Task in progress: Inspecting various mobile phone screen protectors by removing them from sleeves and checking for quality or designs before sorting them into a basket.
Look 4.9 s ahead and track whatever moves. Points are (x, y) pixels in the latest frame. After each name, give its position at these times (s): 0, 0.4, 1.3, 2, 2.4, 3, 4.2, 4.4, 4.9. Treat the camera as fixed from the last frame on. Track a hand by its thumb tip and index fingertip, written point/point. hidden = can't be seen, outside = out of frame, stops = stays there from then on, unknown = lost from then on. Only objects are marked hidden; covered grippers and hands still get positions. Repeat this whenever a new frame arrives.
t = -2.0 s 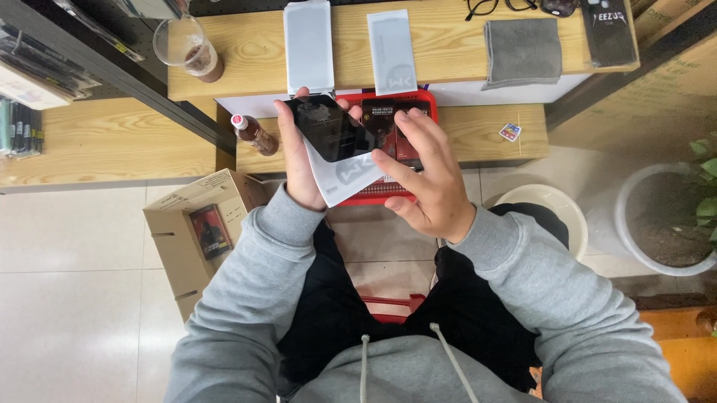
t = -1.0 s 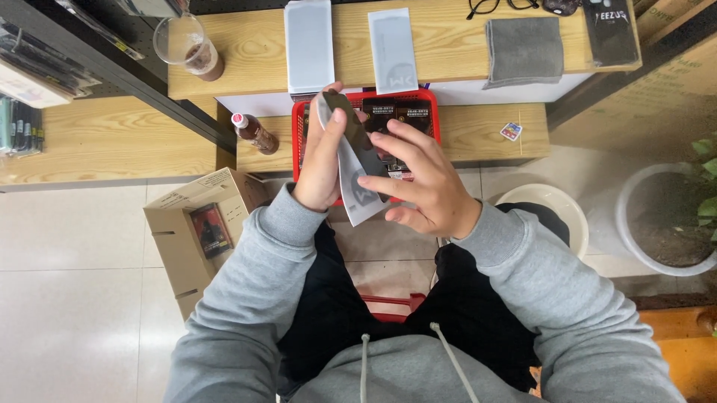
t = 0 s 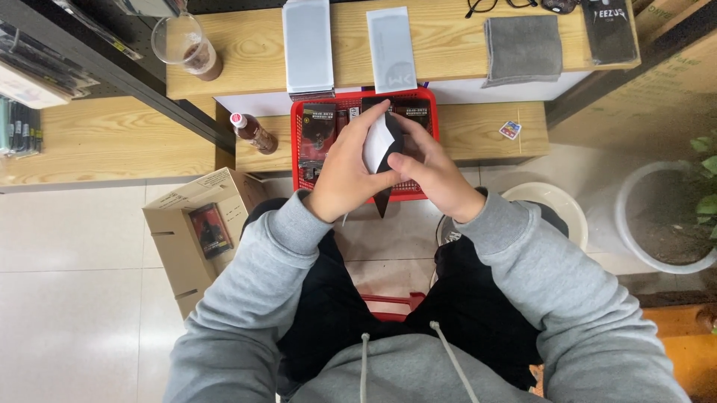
black screen protector with wing emblem: (389, 162) (423, 150) (439, 147) stops
left hand: (411, 173)/(388, 100) (371, 119)/(388, 120) (364, 116)/(371, 127) (367, 114)/(372, 124) (367, 114)/(372, 125) (365, 114)/(367, 120) (364, 116)/(368, 121) (366, 116)/(369, 121) (373, 113)/(376, 120)
right hand: (389, 157)/(389, 114) (452, 114)/(401, 111) (488, 112)/(411, 122) (476, 113)/(404, 122) (478, 109)/(406, 120) (485, 110)/(409, 121) (475, 111)/(407, 121) (479, 109)/(406, 121) (481, 103)/(400, 128)

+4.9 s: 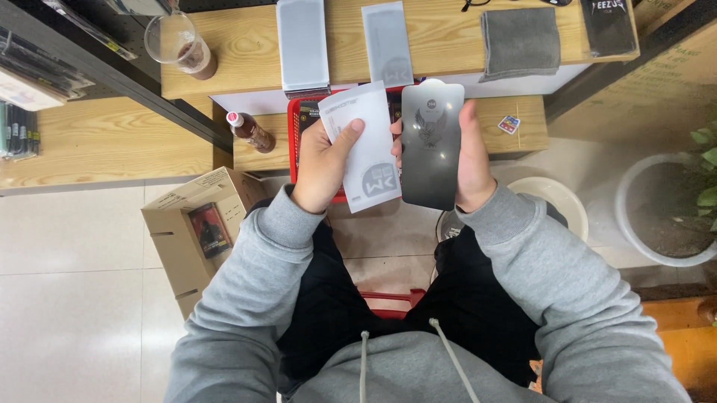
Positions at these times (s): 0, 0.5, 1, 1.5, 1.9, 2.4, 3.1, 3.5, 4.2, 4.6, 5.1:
black screen protector with wing emblem: (431, 144) (429, 146) (429, 148) (429, 149) (442, 139) (432, 142) (429, 144) (428, 145) (433, 143) (450, 118) (457, 110)
white paper sleeve with grey logo: (363, 147) (364, 147) (363, 149) (360, 151) (363, 163) (375, 168) (369, 184) (368, 185) (370, 183) (376, 155) (381, 151)
left hand: (367, 110)/(370, 117) (359, 112)/(361, 116) (352, 110)/(355, 110) (351, 109)/(357, 122) (374, 125)/(373, 133) (385, 149)/(388, 144) (384, 149)/(391, 138) (385, 156)/(389, 136) (382, 145)/(391, 144) (384, 147)/(385, 149) (382, 146)/(384, 145)
right hand: (476, 98)/(395, 124) (468, 115)/(399, 127) (472, 113)/(403, 104) (478, 117)/(402, 100) (485, 114)/(418, 96) (461, 112)/(423, 93) (452, 108)/(417, 95) (444, 107)/(418, 92) (452, 104)/(427, 87) (508, 83)/(489, 69) (499, 80)/(484, 87)

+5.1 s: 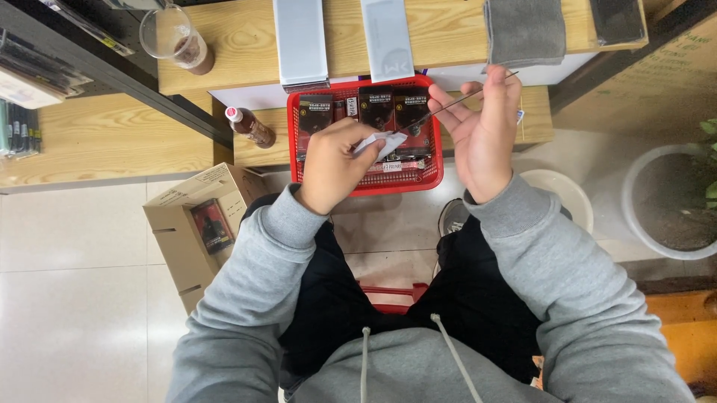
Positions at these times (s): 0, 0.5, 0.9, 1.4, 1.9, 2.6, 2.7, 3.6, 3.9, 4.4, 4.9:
black screen protector with wing emblem: (457, 103) (452, 105) (432, 116) (401, 119) (403, 123) hidden hidden hidden hidden hidden hidden
white paper sleeve with grey logo: (380, 146) (379, 144) (374, 149) (375, 159) (375, 177) (370, 175) (371, 176) (358, 150) (345, 148) (387, 172) (383, 170)
left hand: (381, 141)/(383, 140) (381, 141)/(383, 143) (387, 144)/(390, 142) (382, 137)/(382, 145) (374, 133)/(382, 150) (364, 110)/(381, 131) (364, 114)/(380, 131) (348, 105)/(348, 117) (287, 87)/(315, 96) (388, 129)/(381, 134) (392, 133)/(379, 134)
right hand: (500, 71)/(485, 78) (493, 73)/(482, 84) (476, 79)/(479, 84) (418, 111)/(424, 84) (445, 100)/(433, 82) (386, 151)/(386, 123) (387, 149)/(386, 123) (362, 207)/(363, 208) (359, 207)/(362, 223) (389, 142)/(383, 162) (392, 131)/(388, 141)

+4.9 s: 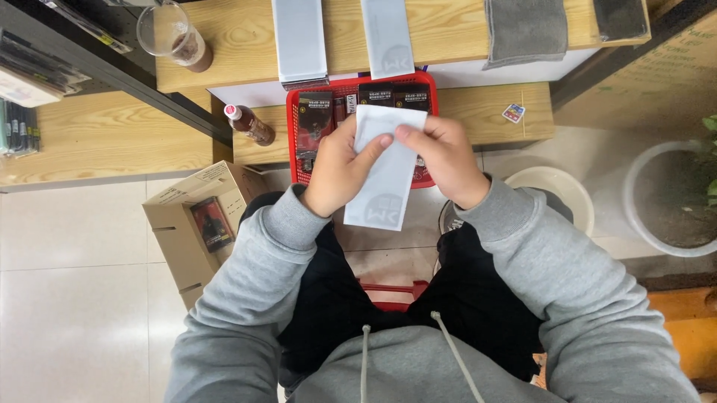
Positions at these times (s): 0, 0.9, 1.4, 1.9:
white paper sleeve with grey logo: (384, 168) (392, 174) (423, 144) (378, 187)
left hand: (393, 130)/(380, 132) (398, 137)/(388, 138) (410, 209)/(408, 192) (368, 128)/(374, 156)
right hand: (393, 128)/(389, 139) (405, 126)/(396, 141) (455, 87)/(454, 114) (387, 143)/(391, 174)

